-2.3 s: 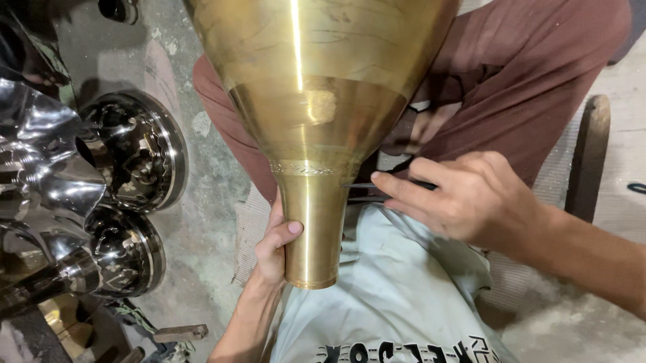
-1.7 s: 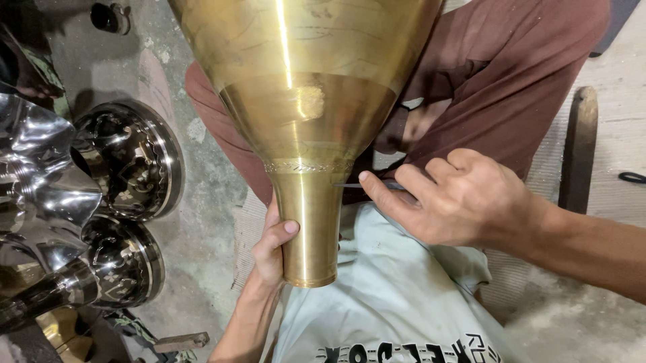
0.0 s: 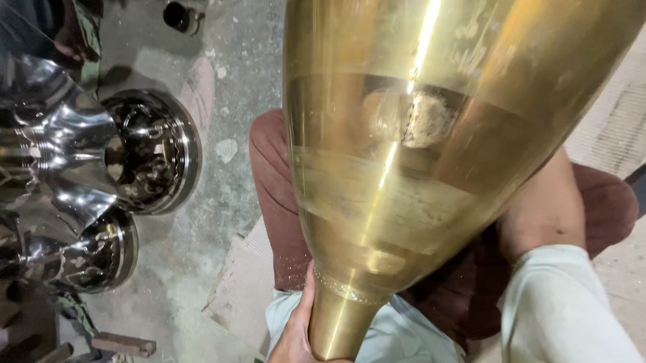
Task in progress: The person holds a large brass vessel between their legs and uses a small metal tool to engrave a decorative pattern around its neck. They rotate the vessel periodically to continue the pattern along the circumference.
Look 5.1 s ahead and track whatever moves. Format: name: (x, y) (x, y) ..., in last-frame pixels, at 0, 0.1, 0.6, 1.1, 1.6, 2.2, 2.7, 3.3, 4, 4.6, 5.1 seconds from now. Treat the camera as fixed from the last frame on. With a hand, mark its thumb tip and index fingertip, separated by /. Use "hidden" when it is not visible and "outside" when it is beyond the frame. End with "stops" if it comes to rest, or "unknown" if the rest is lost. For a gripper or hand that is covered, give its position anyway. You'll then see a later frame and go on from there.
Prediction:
large brass vessel: (414, 141) (413, 142) (407, 134) (391, 168) (372, 203) (371, 242) (369, 244) (363, 242) (360, 217) (358, 221) (359, 215)
two-pronged metal divider tool: hidden hidden hidden hidden (432, 334) (402, 344) (398, 343) (398, 345) (371, 333) (370, 337) (382, 351)
left hand: (352, 354)/(314, 257) (352, 352)/(315, 258) (268, 323)/(330, 277) (294, 328)/(359, 293) (326, 341)/(295, 244) (360, 314)/(333, 257) (356, 313)/(326, 261) (334, 333)/(277, 247) (305, 332)/(304, 233) (300, 334)/(304, 231) (297, 332)/(303, 231)

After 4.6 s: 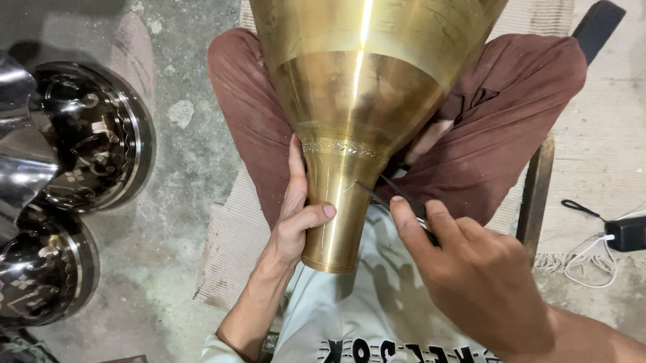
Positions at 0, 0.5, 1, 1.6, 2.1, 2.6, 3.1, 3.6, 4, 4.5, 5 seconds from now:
large brass vessel: (358, 81) (357, 79) (357, 79) (347, 80) (344, 81) (335, 80) (334, 83) (337, 77) (338, 71) (363, 80) (357, 87)
two-pronged metal divider tool: (399, 200) (415, 207) (406, 208) (410, 202) (412, 188) (408, 182) (408, 179) (409, 171) (409, 169) (432, 193) (428, 199)
left hand: (326, 215)/(298, 130) (322, 215)/(297, 130) (324, 213)/(301, 126) (317, 210)/(299, 134) (319, 209)/(298, 136) (315, 209)/(297, 141) (311, 209)/(302, 150) (309, 201)/(314, 156) (314, 199)/(317, 154) (341, 210)/(313, 134) (340, 212)/(310, 134)
right hand: (431, 242)/(401, 198) (441, 228)/(407, 201) (428, 237)/(391, 207) (403, 228)/(411, 181) (412, 214)/(404, 173) (414, 198)/(399, 170) (426, 188)/(399, 170) (427, 182)/(404, 158) (429, 182)/(405, 154) (431, 219)/(425, 173) (424, 227)/(419, 176)

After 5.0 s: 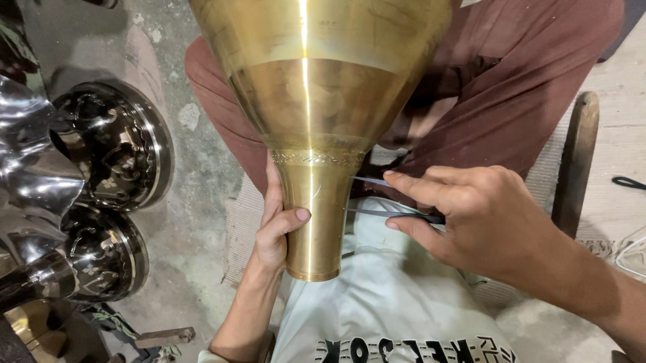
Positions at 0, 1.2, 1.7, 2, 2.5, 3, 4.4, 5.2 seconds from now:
large brass vessel: (318, 83) (305, 82) (314, 96) stops
two-pronged metal divider tool: (396, 201) (392, 210) (388, 216) (387, 217) (386, 217) (376, 220) (387, 215) (388, 211)
left hand: (303, 218)/(282, 135) (324, 219)/(294, 166) (340, 217)/(297, 157) (338, 219)/(296, 164) (337, 218)/(297, 162) (309, 222)/(305, 172) (307, 222)/(278, 150) (305, 222)/(277, 148)
right hand: (391, 230)/(386, 176) (387, 237)/(389, 182) (382, 242)/(385, 192) (379, 240)/(382, 192) (379, 239)/(382, 193) (376, 246)/(381, 200) (384, 238)/(378, 194) (384, 236)/(376, 191)

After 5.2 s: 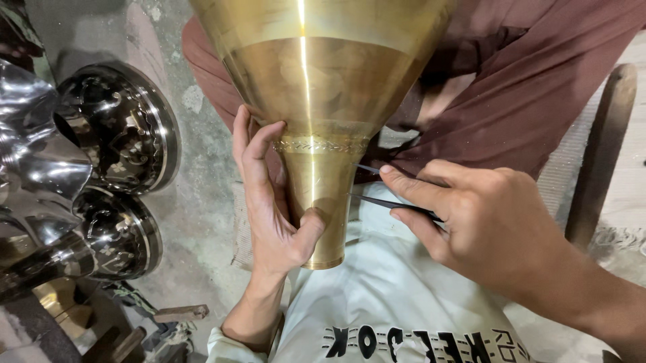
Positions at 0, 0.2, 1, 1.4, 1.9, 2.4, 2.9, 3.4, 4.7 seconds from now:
large brass vessel: (321, 69) (319, 65) (317, 52) (316, 51) (318, 54) (315, 51) (319, 56) (317, 57) (310, 60)
two-pronged metal divider tool: (399, 195) (401, 193) (400, 190) (399, 190) (397, 191) (399, 189) (396, 193) (394, 193) (378, 201)
left hand: (311, 206)/(280, 128) (317, 206)/(300, 142) (359, 207)/(353, 192) (359, 206)/(351, 188) (356, 206)/(351, 190) (358, 205)/(350, 187) (358, 208)/(350, 188) (354, 206)/(349, 188) (287, 209)/(264, 134)
right hand: (395, 220)/(386, 173) (396, 217)/(386, 171) (383, 216)/(386, 160) (383, 216)/(382, 162) (382, 216)/(383, 167) (385, 215)/(388, 165) (382, 217)/(388, 168) (381, 216)/(388, 166) (372, 220)/(379, 169)

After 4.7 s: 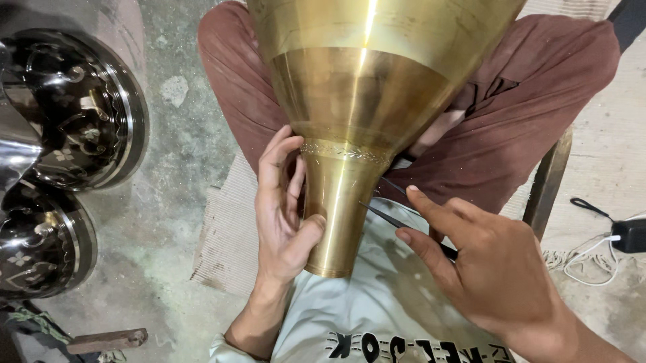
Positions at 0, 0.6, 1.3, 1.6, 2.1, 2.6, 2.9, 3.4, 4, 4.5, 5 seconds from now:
large brass vessel: (363, 76) (363, 76) (365, 79) (363, 79) (363, 80) (361, 80) (362, 83) (358, 88) stops
left hand: (316, 219)/(297, 140) (356, 237)/(371, 205) (354, 236)/(377, 200) (373, 227)/(372, 203) (369, 228)/(371, 197) (325, 220)/(288, 137) (325, 219)/(288, 138) (327, 223)/(285, 136) (370, 226)/(285, 124) (374, 225)/(286, 123) (365, 227)/(287, 122)
right hand: (403, 236)/(409, 187) (400, 239)/(410, 185) (404, 239)/(410, 185) (401, 242)/(411, 184) (402, 241)/(409, 185) (403, 244)/(413, 190) (402, 247)/(412, 191) stops

